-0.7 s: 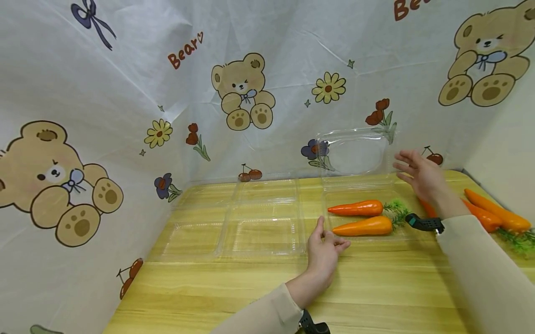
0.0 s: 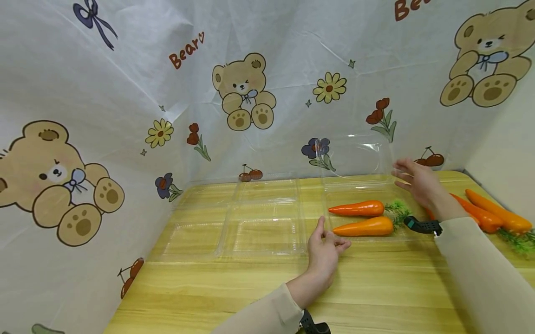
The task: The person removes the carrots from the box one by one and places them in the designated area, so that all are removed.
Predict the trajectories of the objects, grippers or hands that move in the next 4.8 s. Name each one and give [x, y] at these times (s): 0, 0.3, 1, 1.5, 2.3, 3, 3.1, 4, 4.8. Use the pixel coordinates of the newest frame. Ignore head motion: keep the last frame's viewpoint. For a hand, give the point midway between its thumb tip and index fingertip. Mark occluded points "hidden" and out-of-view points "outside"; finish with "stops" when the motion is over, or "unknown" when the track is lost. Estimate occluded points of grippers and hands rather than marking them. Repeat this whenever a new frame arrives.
dark orange toy carrot: [362, 209] [362, 209] [362, 209] [362, 209] [362, 209] [360, 211] [360, 211] [360, 204] [374, 188]
right hand: [404, 160] [403, 160] [390, 169] [379, 186] [369, 202] [367, 212] [367, 213] [368, 207] [379, 190]

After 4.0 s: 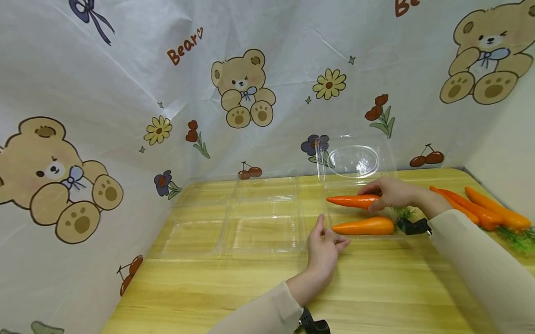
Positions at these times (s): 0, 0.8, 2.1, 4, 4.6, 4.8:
dark orange toy carrot: [359, 201] [374, 185] [424, 210] [452, 257] stops
right hand: [367, 204] [379, 187] [432, 210] [459, 257] stops

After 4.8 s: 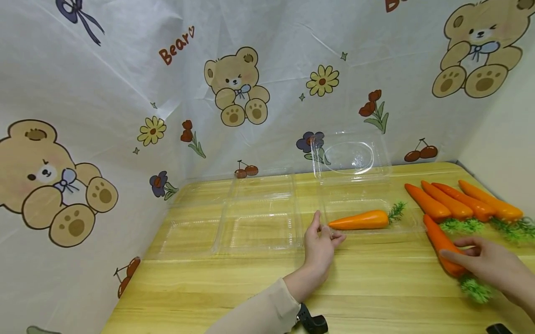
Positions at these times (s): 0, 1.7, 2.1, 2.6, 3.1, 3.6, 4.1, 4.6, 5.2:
right hand: [455, 251] [461, 224] [439, 214] [415, 204] [391, 201] [384, 201] [378, 202] [371, 207] [369, 217]

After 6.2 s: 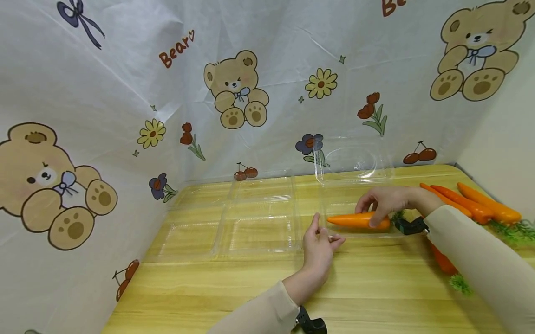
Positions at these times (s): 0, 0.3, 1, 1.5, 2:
light orange toy carrot: [364, 221] [365, 216] [380, 206] [393, 212] [408, 220]
right hand: [369, 223] [370, 218] [380, 207] [393, 212] [408, 217]

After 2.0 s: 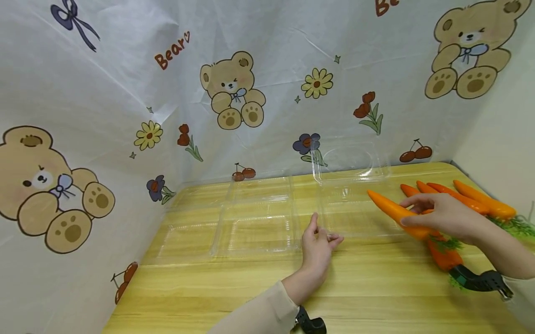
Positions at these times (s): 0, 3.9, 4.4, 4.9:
light orange toy carrot: [405, 217] hidden [488, 263] [488, 263]

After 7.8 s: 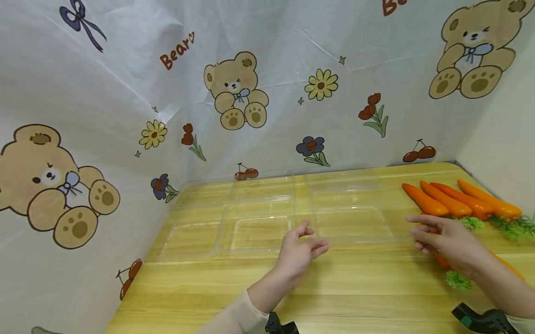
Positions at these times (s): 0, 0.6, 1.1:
clear plastic clamshell box: [350, 207] [338, 210] [337, 210]
left hand: [317, 231] [303, 233] [299, 233]
right hand: [411, 225] [400, 229] [398, 231]

